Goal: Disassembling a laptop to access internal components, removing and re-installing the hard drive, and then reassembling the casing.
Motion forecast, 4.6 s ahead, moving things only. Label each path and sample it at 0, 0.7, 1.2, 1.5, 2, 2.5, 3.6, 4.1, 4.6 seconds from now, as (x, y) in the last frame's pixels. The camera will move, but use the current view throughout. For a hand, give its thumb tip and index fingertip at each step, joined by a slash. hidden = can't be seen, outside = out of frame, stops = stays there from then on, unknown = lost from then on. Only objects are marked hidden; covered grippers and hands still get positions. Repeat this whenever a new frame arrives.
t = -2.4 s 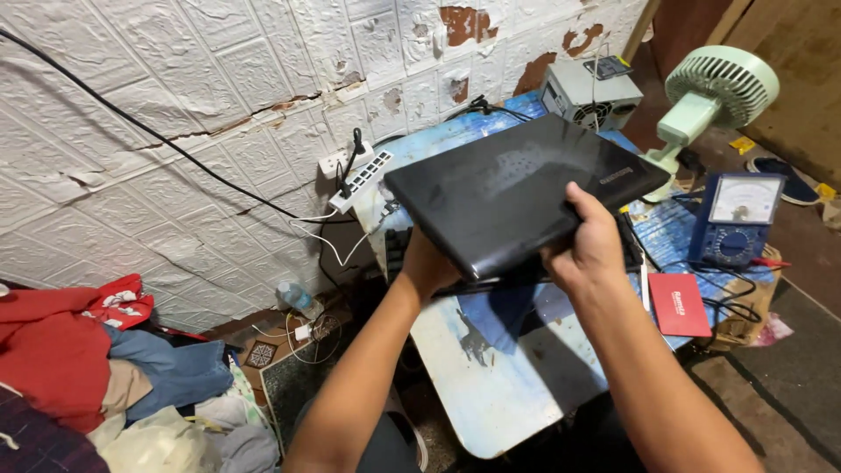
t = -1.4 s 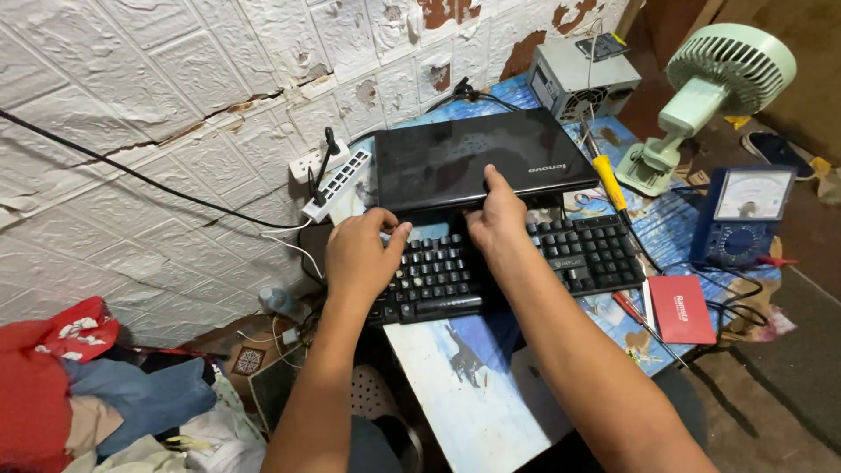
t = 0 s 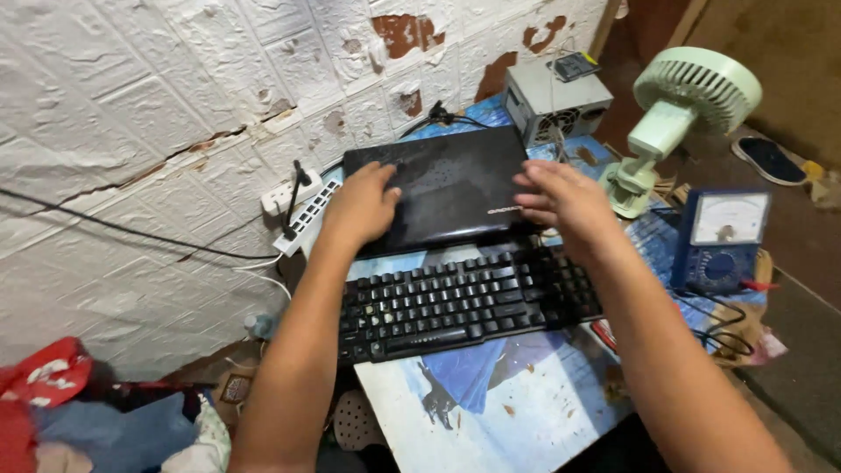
left hand: (396, 189)/(391, 167) (345, 247)/(343, 228) (359, 198)/(356, 187) (466, 140)/(467, 133) (490, 131)/(494, 120) (488, 97)/(492, 97) (520, 113)/(505, 113) (515, 120)/(509, 120) (518, 122)/(508, 109)
right hand: (533, 168)/(529, 163) (511, 198)/(544, 168) (508, 207)/(532, 172) (506, 213)/(533, 176) (502, 215)/(529, 178) (520, 185)/(536, 162) (519, 161)/(531, 146) (506, 143)/(517, 131) (491, 137)/(504, 124)

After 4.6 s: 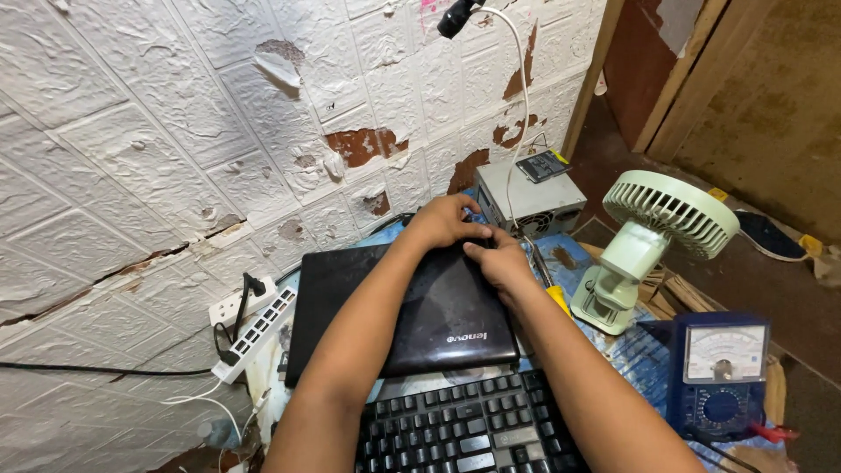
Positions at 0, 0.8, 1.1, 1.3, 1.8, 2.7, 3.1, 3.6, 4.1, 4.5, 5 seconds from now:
left hand: (487, 231)/(479, 213) (478, 205)/(480, 204) (479, 210)/(482, 211) (479, 212)/(482, 212) (474, 217)/(483, 207) (478, 215)/(478, 212) (478, 214)/(474, 215) (471, 224)/(486, 211) (471, 229)/(487, 212) (474, 229)/(484, 218) (444, 221)/(459, 198)
right hand: (459, 246)/(475, 229) (462, 246)/(480, 226) (464, 247)/(482, 227) (466, 247)/(484, 228) (458, 251)/(480, 228) (458, 241)/(471, 229) (457, 242)/(474, 231) (453, 244)/(473, 229) (456, 243)/(487, 220) (456, 249)/(489, 221) (464, 267)/(471, 242)

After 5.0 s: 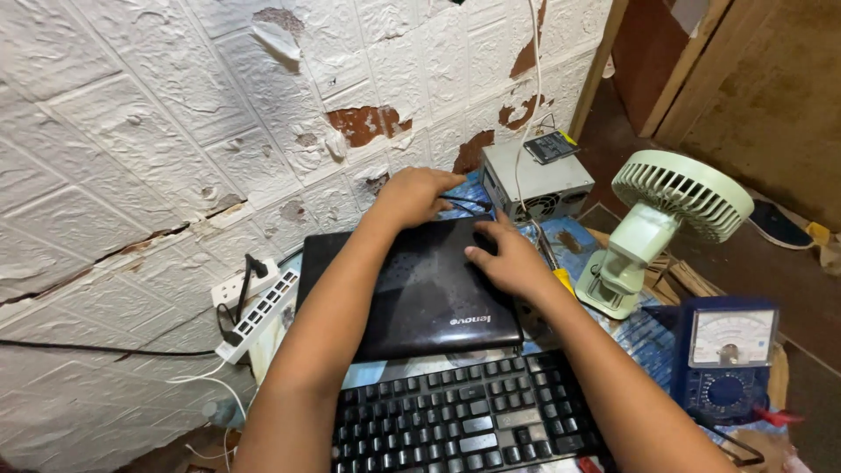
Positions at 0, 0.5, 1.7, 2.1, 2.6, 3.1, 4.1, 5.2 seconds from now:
black Lenovo laptop: (403, 290) (403, 290) (406, 299) (406, 300) (413, 295) (403, 282) (400, 271) (393, 258)
left hand: (448, 205)/(464, 181) (319, 287)/(329, 268) (329, 374)/(320, 330) (328, 363)/(316, 330) (316, 329)/(302, 309) (289, 230)/(278, 230) (286, 223)/(291, 230) (273, 209)/(281, 229)
right hand: (468, 251)/(476, 226) (514, 357)/(511, 311) (500, 340)/(524, 289) (501, 351)/(529, 284) (499, 329)/(519, 296) (500, 328)/(512, 290) (506, 317)/(512, 285) (473, 265)/(486, 237)

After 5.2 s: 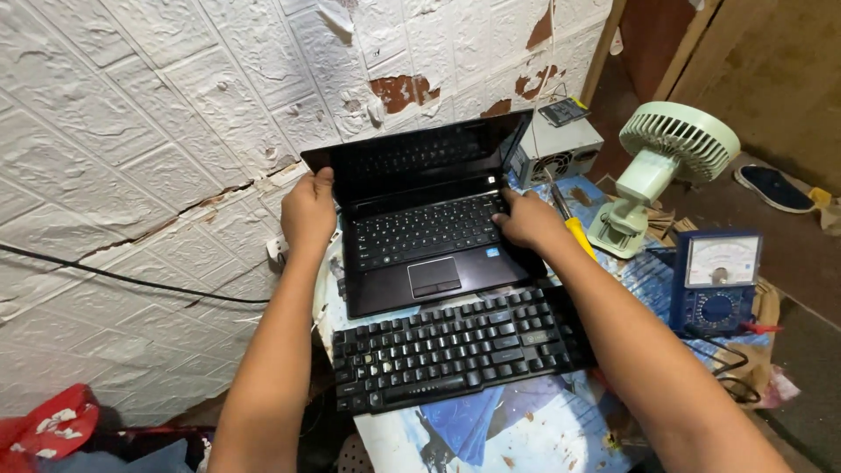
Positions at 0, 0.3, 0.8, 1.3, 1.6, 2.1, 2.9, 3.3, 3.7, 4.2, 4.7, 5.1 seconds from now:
left hand: (322, 166)/(326, 186) (325, 159)/(327, 184) (325, 146)/(330, 173) (327, 151)/(329, 180) (345, 190)/(333, 201) (338, 197)/(333, 207) (381, 243)/(355, 225) (387, 244)/(361, 229) (387, 245)/(362, 230) (387, 246)/(368, 231) (386, 245)/(370, 227) (390, 245)/(376, 227)
right hand: (495, 216)/(505, 193) (495, 215)/(507, 191) (505, 209)/(512, 192) (498, 194)/(508, 177) (501, 181)/(512, 167) (515, 175)/(516, 164) (511, 160)/(515, 168) (511, 162)/(518, 167) (506, 161)/(518, 156) (494, 159)/(502, 150) (487, 155)/(488, 150) (494, 159)/(501, 161)

